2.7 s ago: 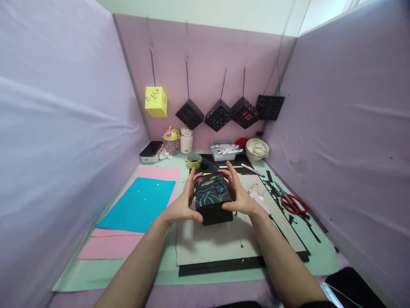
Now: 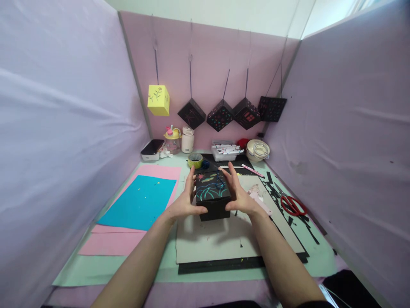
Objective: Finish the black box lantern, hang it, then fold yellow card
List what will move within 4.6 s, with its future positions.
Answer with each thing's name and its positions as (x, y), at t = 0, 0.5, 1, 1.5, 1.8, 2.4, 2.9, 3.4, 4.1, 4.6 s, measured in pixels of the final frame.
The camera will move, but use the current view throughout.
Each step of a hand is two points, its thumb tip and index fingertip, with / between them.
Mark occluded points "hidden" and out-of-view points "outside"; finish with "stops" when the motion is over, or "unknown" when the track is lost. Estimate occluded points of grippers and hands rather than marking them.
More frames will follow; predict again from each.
black box lantern with colorful drawings: (213, 194) (214, 195) (214, 196) (213, 188) (209, 185) (200, 171) (198, 169) (198, 169) (208, 183) (211, 185)
left hand: (207, 210)/(192, 166) (206, 209)/(193, 166) (207, 207)/(193, 166) (196, 193)/(192, 167) (197, 181)/(204, 182) (185, 174)/(192, 174) (182, 172)/(192, 172) (184, 174)/(190, 171) (197, 183)/(202, 177) (190, 177)/(198, 175)
right hand: (228, 209)/(230, 162) (230, 203)/(237, 160) (229, 202)/(239, 160) (224, 200)/(242, 159) (217, 208)/(238, 163) (232, 176)/(234, 173) (230, 177)/(230, 172) (230, 175)/(226, 177) (209, 211)/(232, 168) (220, 205)/(240, 162)

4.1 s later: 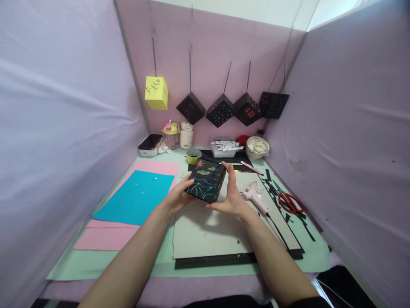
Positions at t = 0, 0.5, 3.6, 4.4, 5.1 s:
black box lantern with colorful drawings: (206, 180) (209, 181) (229, 167) (228, 178) (201, 199)
left hand: (195, 180)/(200, 173) (188, 173)/(196, 171) unknown
right hand: (206, 208)/(231, 164) (218, 202)/(239, 158) (251, 164)/(237, 160) (257, 176)/(243, 158) (220, 213)/(225, 165)

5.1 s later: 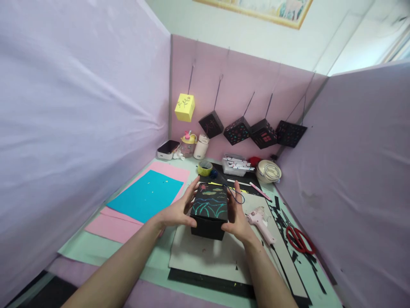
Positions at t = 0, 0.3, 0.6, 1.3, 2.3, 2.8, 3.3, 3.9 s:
left hand: (195, 225)/(199, 177) (194, 224)/(198, 178) (194, 225)/(197, 177) (195, 225)/(196, 176) (191, 193)/(195, 179) (199, 197)/(203, 189) stops
right hand: (226, 228)/(236, 182) (225, 227)/(236, 183) (224, 226)/(235, 183) (224, 228)/(236, 183) (215, 227)/(240, 184) (205, 241)/(232, 189) (206, 237)/(233, 192) (206, 233)/(233, 191)

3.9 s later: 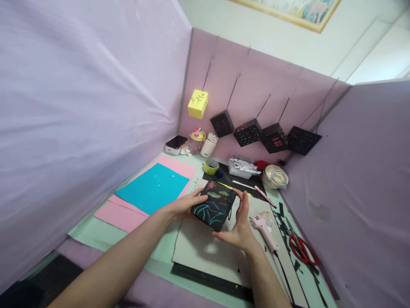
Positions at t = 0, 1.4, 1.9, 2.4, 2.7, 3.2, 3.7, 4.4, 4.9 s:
black box lantern with colorful drawings: (214, 204) (208, 192) (208, 192) (212, 191) (211, 190) (217, 198) (216, 199) stops
left hand: (208, 196)/(211, 189) (204, 187)/(201, 174) (205, 187)/(202, 174) (209, 196)/(199, 170) (210, 197)/(197, 170) (213, 204)/(204, 175) (213, 204)/(203, 174) (213, 204)/(203, 175) (209, 198)/(201, 174)
right hand: (213, 232)/(244, 192) (241, 198)/(244, 190) (235, 199)/(237, 196) (231, 201)/(228, 205) (245, 200)/(244, 200) (236, 206)/(239, 194) (234, 207)/(236, 196) (240, 206)/(249, 192) (250, 195)/(254, 193)

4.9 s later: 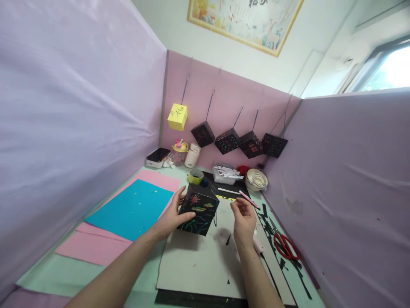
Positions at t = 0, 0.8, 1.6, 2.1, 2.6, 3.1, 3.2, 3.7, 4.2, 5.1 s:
black box lantern with colorful drawings: (198, 210) (190, 200) (189, 193) (186, 188) stops
left hand: (194, 210)/(185, 187) (185, 197)/(183, 186) (183, 194)/(182, 185) (174, 188)/(182, 188) (176, 191)/(183, 188) (176, 191)/(183, 190) (176, 191)/(183, 189) (176, 191)/(182, 189) (175, 191)/(182, 188) (171, 189)/(181, 188)
right hand: (232, 203)/(237, 199) (219, 209)/(213, 204) (215, 210)/(213, 211) (214, 210)/(212, 207) (210, 217)/(210, 210) (213, 211)/(211, 212) (213, 213)/(212, 209) (214, 214)/(211, 211) (220, 219)/(217, 217) (210, 215)/(210, 218)

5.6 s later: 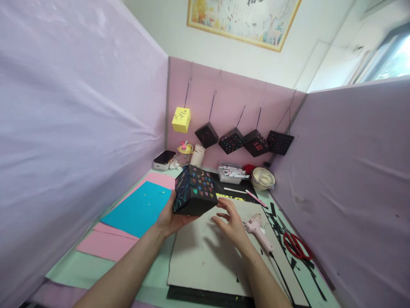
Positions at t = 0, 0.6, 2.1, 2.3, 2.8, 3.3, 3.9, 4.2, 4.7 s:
black box lantern with colorful drawings: (195, 190) (202, 204) (206, 198) (205, 198) (201, 188) (211, 168) (212, 149) (218, 145) (248, 145)
left hand: (176, 189)/(195, 191) (194, 202)/(194, 188) (200, 208)/(187, 187) (200, 208)/(186, 188) (195, 200)/(186, 188) (182, 192)/(182, 189) (186, 179)/(186, 179) (197, 155)/(203, 160) (240, 150)/(225, 142)
right hand: (215, 217)/(217, 201) (212, 230)/(225, 192) (233, 193)/(234, 193) (228, 175)/(228, 177) (213, 142)/(217, 145) (217, 116)/(223, 120) (221, 101)/(225, 102) (229, 97)/(234, 98) (260, 101)/(264, 100)

